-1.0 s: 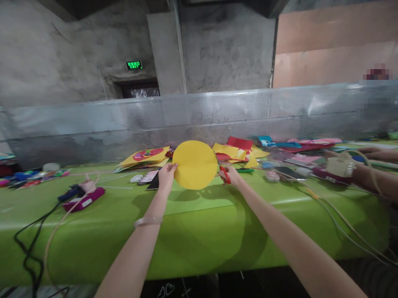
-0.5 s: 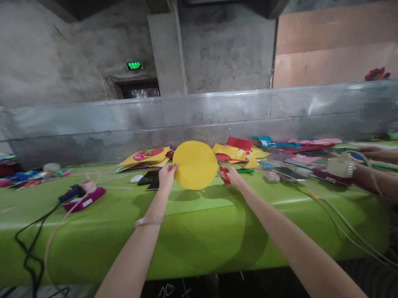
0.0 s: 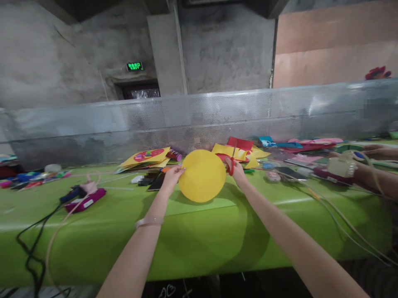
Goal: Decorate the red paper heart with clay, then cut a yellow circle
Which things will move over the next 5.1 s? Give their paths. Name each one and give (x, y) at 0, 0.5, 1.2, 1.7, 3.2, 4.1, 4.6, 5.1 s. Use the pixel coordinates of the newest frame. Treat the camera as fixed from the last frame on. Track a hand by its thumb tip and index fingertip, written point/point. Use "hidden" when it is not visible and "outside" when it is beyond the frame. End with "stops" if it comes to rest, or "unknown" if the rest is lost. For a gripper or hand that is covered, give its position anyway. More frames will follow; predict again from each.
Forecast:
yellow paper circle: (202, 175) (203, 187) (197, 163) stops
red-handled scissors: (231, 162) (225, 164) (227, 164) (224, 167) stops
right hand: (226, 158)/(226, 166) (218, 169)/(221, 170) (222, 168)/(225, 173) (220, 171)/(224, 174) stops

